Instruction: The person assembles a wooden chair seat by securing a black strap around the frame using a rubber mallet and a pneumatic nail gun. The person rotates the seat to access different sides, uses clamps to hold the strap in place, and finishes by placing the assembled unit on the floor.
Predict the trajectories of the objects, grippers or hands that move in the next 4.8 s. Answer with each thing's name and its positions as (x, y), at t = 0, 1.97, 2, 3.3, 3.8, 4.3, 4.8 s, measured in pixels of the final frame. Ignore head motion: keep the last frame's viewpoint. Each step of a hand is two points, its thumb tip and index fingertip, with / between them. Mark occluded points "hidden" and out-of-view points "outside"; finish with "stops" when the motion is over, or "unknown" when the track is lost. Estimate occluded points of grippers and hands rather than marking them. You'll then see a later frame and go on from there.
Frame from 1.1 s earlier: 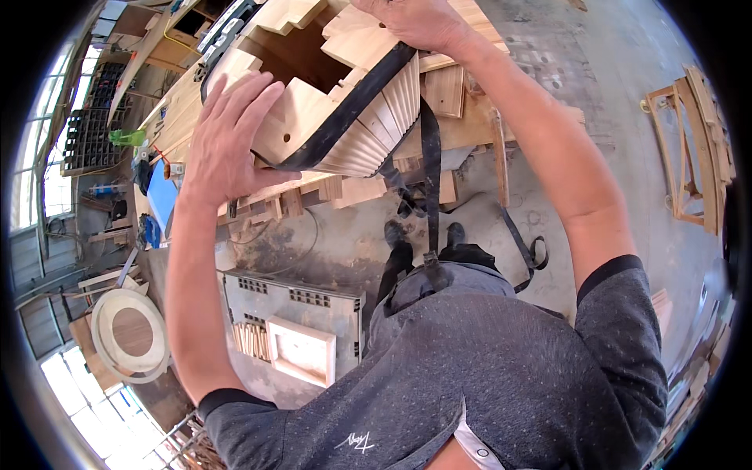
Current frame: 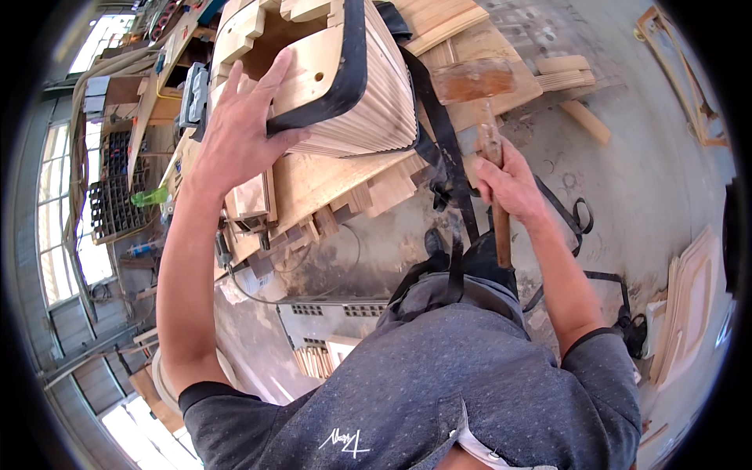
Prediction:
wooden-handled mallet with amber head: (488, 132) (361, 229) (363, 228) (267, 135) (85, 328) (305, 183) (501, 144)
left hand: (301, 131)/(291, 48) (299, 119)/(307, 46) (299, 119)/(308, 46) (298, 114)/(255, 53) (300, 110)/(241, 49) (296, 113)/(252, 52) (286, 128)/(250, 72)
right hand: (476, 160)/(475, 148) (377, 249)/(385, 245) (382, 251)/(390, 246) (368, 159)/(406, 130) (218, 141)/(228, 43) (389, 186)/(417, 165) (498, 149)/(502, 158)

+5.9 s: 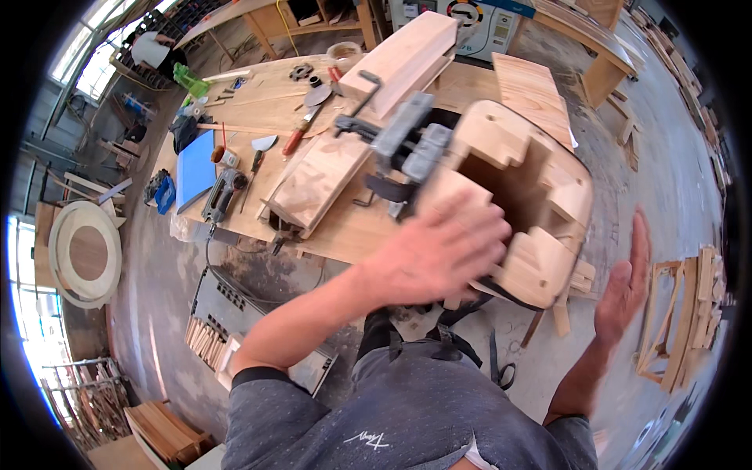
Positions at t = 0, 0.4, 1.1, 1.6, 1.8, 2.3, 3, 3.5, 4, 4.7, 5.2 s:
gray and red pneumatic nail gun: (223, 194) (223, 194) (230, 192) (198, 200) (180, 217) (458, 315) hidden (658, 255) (646, 217) (683, 302) (696, 314)
left hand: (467, 294)/(498, 246) (363, 257)/(361, 250) (236, 211)/(226, 200) (206, 210)/(207, 214) (188, 233)/(191, 229) (411, 343)/(414, 315) (480, 139)/(485, 99) (511, 129)/(501, 109) (513, 129)/(503, 111) (499, 121)/(508, 97) (572, 337)/(615, 268)
right hand: (611, 252)/(625, 215) (553, 237)/(575, 201) (564, 255)/(576, 210) (547, 232)/(568, 204) (526, 250)/(543, 221) (386, 339)/(392, 286) unknown

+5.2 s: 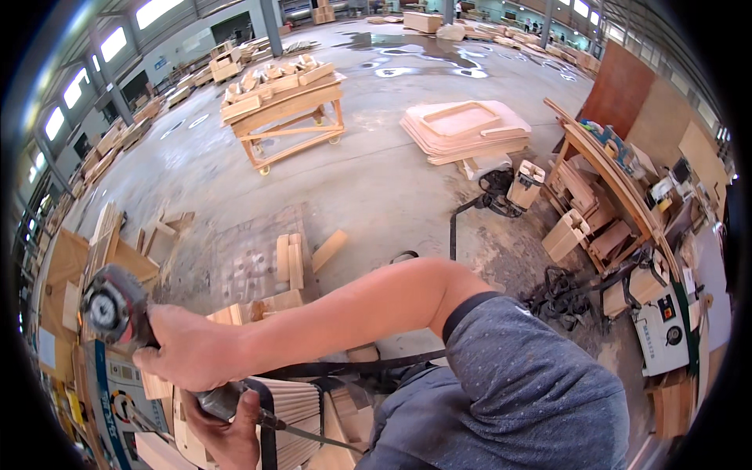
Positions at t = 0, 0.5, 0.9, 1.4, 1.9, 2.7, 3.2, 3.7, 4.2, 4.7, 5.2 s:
wooden-handled mallet with amber head: hidden (249, 328) (282, 315) (286, 309) (209, 298) (196, 347) (144, 268) (260, 356) (266, 416) (114, 365) (182, 455)
gray and red pneumatic nail gun: (153, 341) hidden outside (165, 459) (172, 458) (172, 458) (174, 462) (171, 461) outside outside hidden
left hand: (246, 394)/(199, 368) outside/(149, 464) outside outside outside outside outside (215, 469)/outside outside outside outside
right hand: (144, 361)/(163, 359) (253, 325)/(250, 322) (308, 328)/(303, 310) (312, 312)/(304, 302) (240, 312)/(243, 312) (193, 321)/(185, 302) (175, 285)/(187, 285) (297, 357)/(286, 342) (305, 416)/(297, 403) (92, 367)/(101, 357) (200, 458)/(215, 452)

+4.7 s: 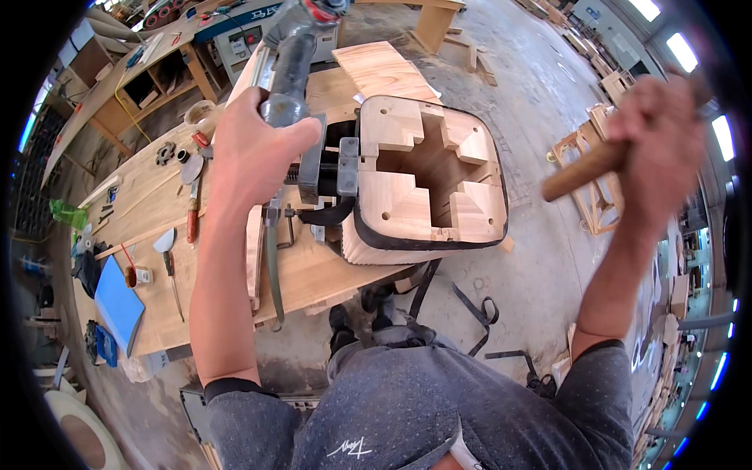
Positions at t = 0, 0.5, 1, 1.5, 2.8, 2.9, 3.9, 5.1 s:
wooden-handled mallet with amber head: (640, 132) (429, 119) (301, 301) (301, 261) stops
gray and red pneumatic nail gun: (289, 59) (245, 57) (130, 182) (291, 186) (528, 123) (528, 117) (521, 102) (524, 111)
left hand: (316, 124)/(288, 113) (277, 136)/(245, 124) (179, 250)/(150, 223) (313, 326)/(277, 278) (462, 155)/(441, 132) (462, 154)/(440, 132) (458, 155)/(439, 134) (455, 156)/(439, 134)
right hand: (638, 96)/(611, 87) (443, 153)/(445, 175) (297, 310)/(304, 318) (317, 323)/(302, 229) (527, 138)/(534, 142) (528, 135)/(533, 137) (543, 118)/(527, 112) (543, 126)/(529, 120)

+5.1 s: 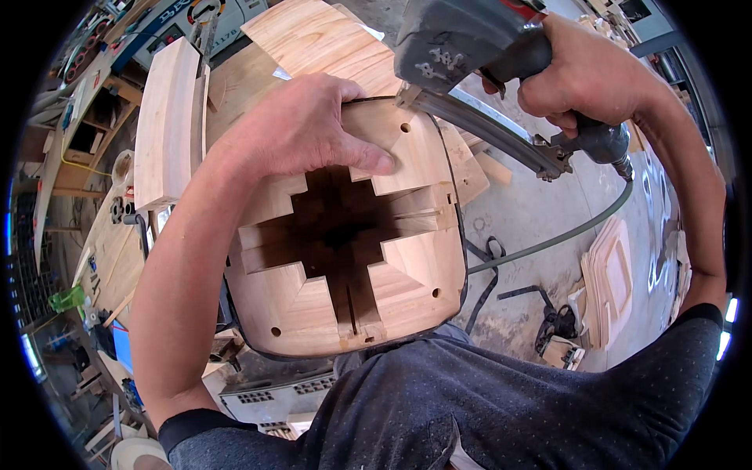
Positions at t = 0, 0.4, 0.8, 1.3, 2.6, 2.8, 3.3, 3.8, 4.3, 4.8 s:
gray and red pneumatic nail gun: (493, 70) (518, 83) (529, 100) (529, 107) (558, 282) (557, 293) (560, 297) (555, 305) (547, 331) (548, 335)
left hand: (380, 170)/(358, 127) (382, 165)/(361, 124) (383, 164)/(362, 124) (386, 164)/(362, 116) (387, 149)/(367, 100) (386, 152)/(365, 103) (384, 155)/(362, 90) (386, 155)/(366, 102) (385, 149)/(362, 87) (386, 154)/(365, 97)
right hand: (534, 103)/(506, 84) (545, 127)/(544, 126) (557, 147)/(552, 136) (555, 153)/(548, 143) (559, 342)/(561, 293) (555, 349)/(561, 304) (561, 347)/(560, 313) (550, 350)/(554, 317) (539, 378)/(552, 333) (547, 389)/(558, 339)

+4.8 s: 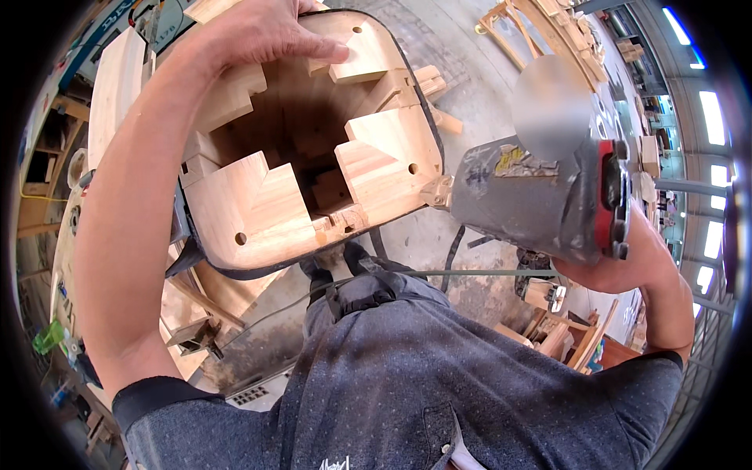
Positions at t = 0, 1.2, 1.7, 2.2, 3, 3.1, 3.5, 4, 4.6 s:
gray and red pneumatic nail gun: (541, 209) (540, 163) (529, 185) (372, 213) (354, 231) (364, 230) (406, 243) (438, 229) (420, 216)
left hand: (339, 60)/(314, 26) (340, 59)/(312, 26) (344, 56)/(308, 33) (356, 55)/(326, 20) (362, 55)/(330, 25) (363, 56)/(330, 25) (364, 57)/(328, 23) (360, 56)/(331, 24) (356, 60)/(323, 32)
right hand: (559, 269)/(552, 211) (559, 220)/(554, 185) (547, 248)/(539, 199) (419, 329)/(381, 260) (411, 349)/(367, 286) (417, 354)/(374, 282) (439, 344)/(413, 298) (471, 335)/(450, 302) (460, 319)/(436, 266)

